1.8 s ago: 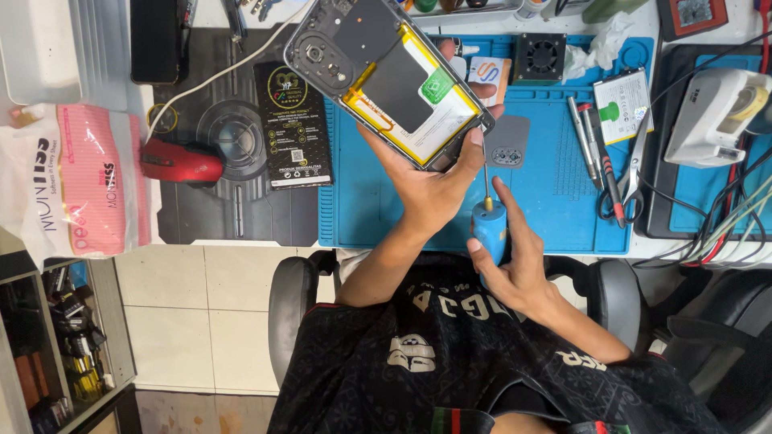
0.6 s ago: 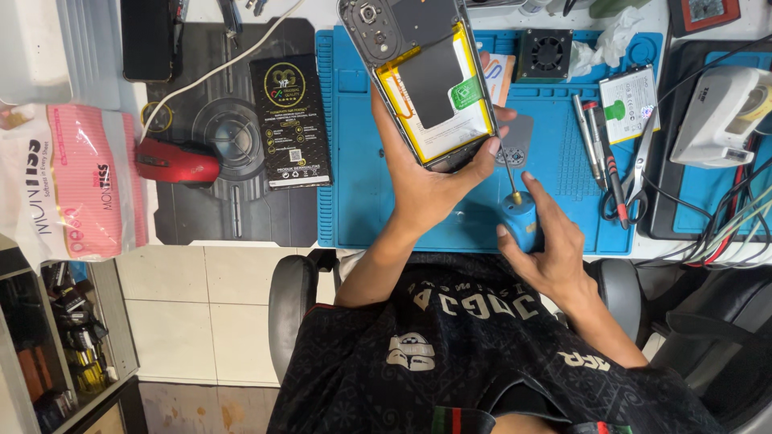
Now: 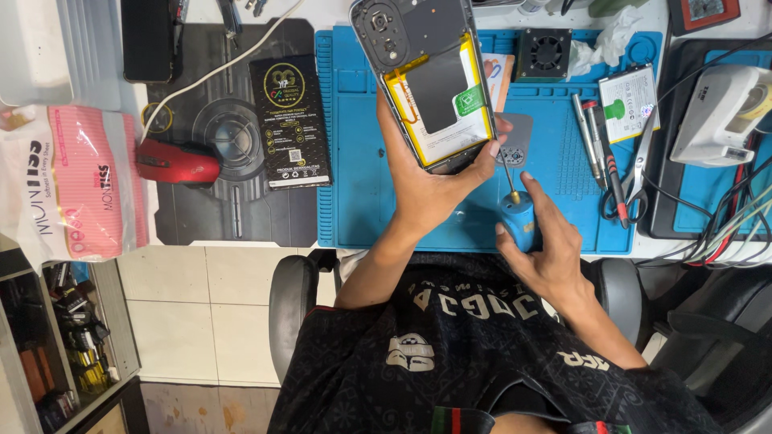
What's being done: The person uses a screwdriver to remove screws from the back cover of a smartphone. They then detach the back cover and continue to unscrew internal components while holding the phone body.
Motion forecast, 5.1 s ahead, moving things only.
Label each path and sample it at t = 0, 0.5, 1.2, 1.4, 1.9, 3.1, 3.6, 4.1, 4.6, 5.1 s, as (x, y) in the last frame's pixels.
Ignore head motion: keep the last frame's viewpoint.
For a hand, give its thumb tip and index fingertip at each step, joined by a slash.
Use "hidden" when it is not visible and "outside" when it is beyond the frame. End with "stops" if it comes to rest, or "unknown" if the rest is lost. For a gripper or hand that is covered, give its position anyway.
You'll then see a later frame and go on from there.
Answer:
smartphone with exposed battery: (423, 74) (430, 75) (441, 79) (440, 78) (445, 81) (435, 85) (435, 89) (434, 90) (443, 95) (443, 96)
blue electric screwdriver: (517, 211) (515, 211) (520, 206) (519, 208) (521, 208) (508, 217) (513, 215) (513, 215) (520, 207) (531, 202)
left hand: (493, 145)/(402, 71) (492, 144)/(414, 69) (496, 145)/(426, 72) (496, 145)/(431, 77) (496, 146)/(448, 85) (492, 145)/(441, 94) (492, 146)/(439, 95) (493, 148)/(440, 100) (498, 154)/(449, 106) (480, 150)/(443, 94)
right hand: (502, 225)/(531, 175) (500, 226)/(528, 175) (503, 223)/(534, 171) (503, 223)/(532, 171) (505, 222)/(534, 172) (493, 232)/(520, 183) (496, 229)/(523, 182) (496, 230)/(524, 183) (503, 222)/(532, 174) (516, 218)/(542, 168)

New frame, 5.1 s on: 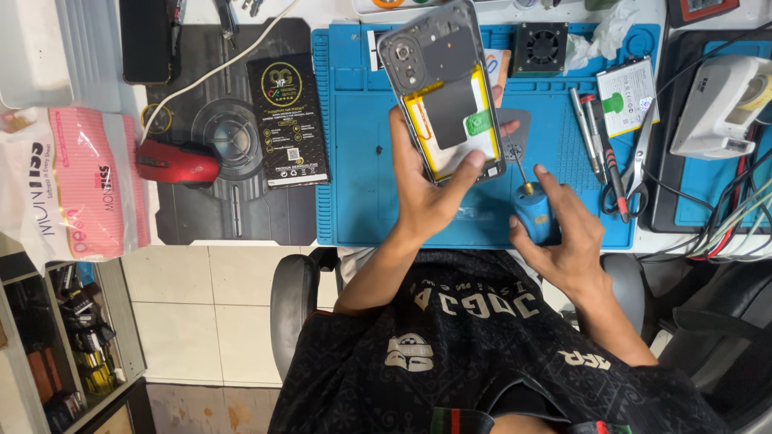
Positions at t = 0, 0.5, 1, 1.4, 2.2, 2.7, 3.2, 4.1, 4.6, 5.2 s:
smartphone with exposed battery: (442, 95) (445, 104) (450, 106) (453, 110) (453, 114) (457, 116) (464, 118) (446, 123) (451, 124) (456, 124)
left hand: (478, 149)/(441, 93) (490, 139)/(446, 95) (496, 144)/(450, 98) (499, 146)/(455, 103) (498, 148)/(453, 104) (501, 150)/(459, 106) (502, 150)/(467, 107) (487, 137)/(473, 104) (492, 138)/(472, 107) (494, 139)/(470, 107)
right hand: (516, 217)/(542, 167) (508, 224)/(528, 175) (510, 221)/(533, 172) (510, 220)/(533, 171) (504, 224)/(532, 176) (510, 219)/(533, 170) (514, 214)/(541, 166) (501, 218)/(523, 175) (502, 213)/(526, 170) (510, 209)/(531, 166)

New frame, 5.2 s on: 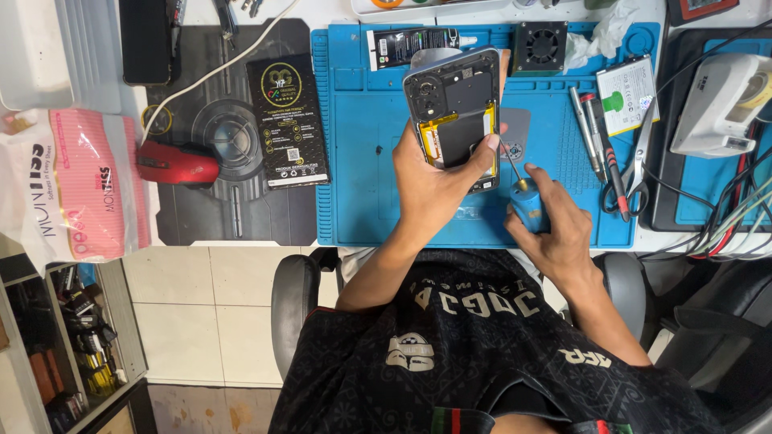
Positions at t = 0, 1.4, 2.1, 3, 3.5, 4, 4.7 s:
smartphone with exposed battery: (455, 124) (465, 128) (467, 134) (455, 126) (466, 135) stops
left hand: (493, 139)/(469, 107) (496, 138)/(485, 107) (501, 139)/(485, 115) (481, 128)/(475, 107) (494, 139)/(481, 112) (480, 127)/(477, 113) (501, 139)/(481, 116)

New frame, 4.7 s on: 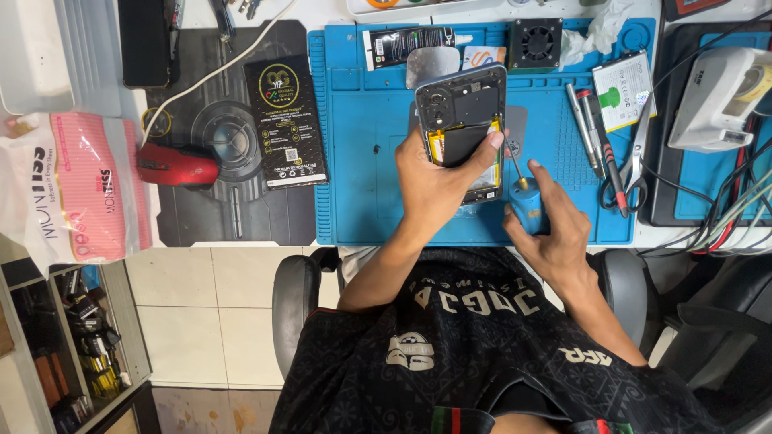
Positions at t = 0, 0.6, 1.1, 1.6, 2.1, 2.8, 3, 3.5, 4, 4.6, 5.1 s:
blue electric screwdriver: (526, 197) (520, 195) (520, 200) (514, 202) (513, 207) (518, 200) (520, 198) (526, 197) (525, 198) (522, 206) (516, 214)
right hand: (509, 208)/(534, 163) (504, 206)/(532, 160) (501, 211)/(530, 165) (502, 216)/(527, 168) (500, 220)/(524, 173) (503, 212)/(531, 163) (505, 209)/(532, 161) (510, 209)/(536, 163) (510, 209)/(536, 163) (508, 218)/(533, 172) (499, 226)/(530, 180)

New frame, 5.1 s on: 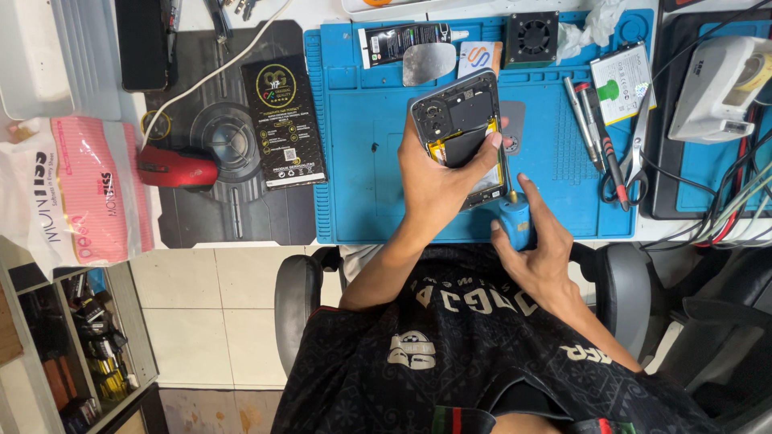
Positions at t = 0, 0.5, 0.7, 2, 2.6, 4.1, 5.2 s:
blue electric screwdriver: (514, 210) (516, 205) (517, 206) (517, 197) (517, 200) (519, 209) (521, 189)
left hand: (497, 138)/(467, 104) (498, 138)/(469, 106) (497, 138)/(470, 107) (490, 137)/(463, 104) (486, 138)/(461, 104) (496, 147)/(471, 110) (485, 136)/(484, 122)
right hand: (497, 223)/(527, 175) (501, 218)/(529, 170) (502, 218)/(528, 169) (503, 211)/(530, 161) (503, 214)/(527, 164) (502, 221)/(530, 173) (507, 201)/(531, 150)

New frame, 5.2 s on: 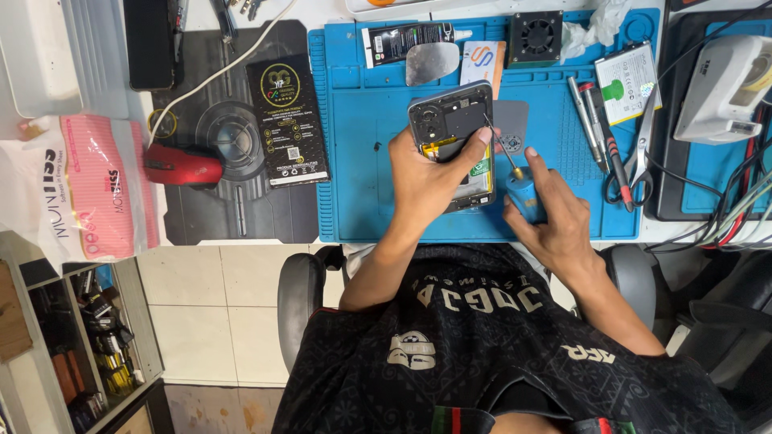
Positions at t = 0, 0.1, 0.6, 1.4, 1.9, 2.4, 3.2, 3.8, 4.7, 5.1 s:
smartphone with exposed battery: (454, 147) (455, 147) (457, 148) (464, 154) (465, 153) (467, 153) (462, 155) (468, 156) (471, 155) (447, 149)
blue electric screwdriver: (522, 187) (522, 186) (522, 188) (527, 185) (525, 187) (527, 187) (563, 180) (528, 190) (533, 189) (536, 197)
left hand: (486, 134)/(485, 119) (487, 134)/(485, 118) (488, 134)/(480, 113) (494, 140)/(488, 121) (496, 139)/(486, 121) (496, 137)/(487, 122) (491, 137)/(485, 118) (502, 141)/(492, 126) (504, 139)/(494, 126) (482, 128)/(469, 112)
right hand: (509, 199)/(532, 148) (509, 198)/(533, 147) (509, 199)/(528, 150) (509, 196)/(535, 148) (509, 199)/(535, 151) (509, 198)/(536, 151) (536, 191)/(571, 144) (511, 201)/(539, 156) (515, 200)/(544, 154) (518, 203)/(547, 160)

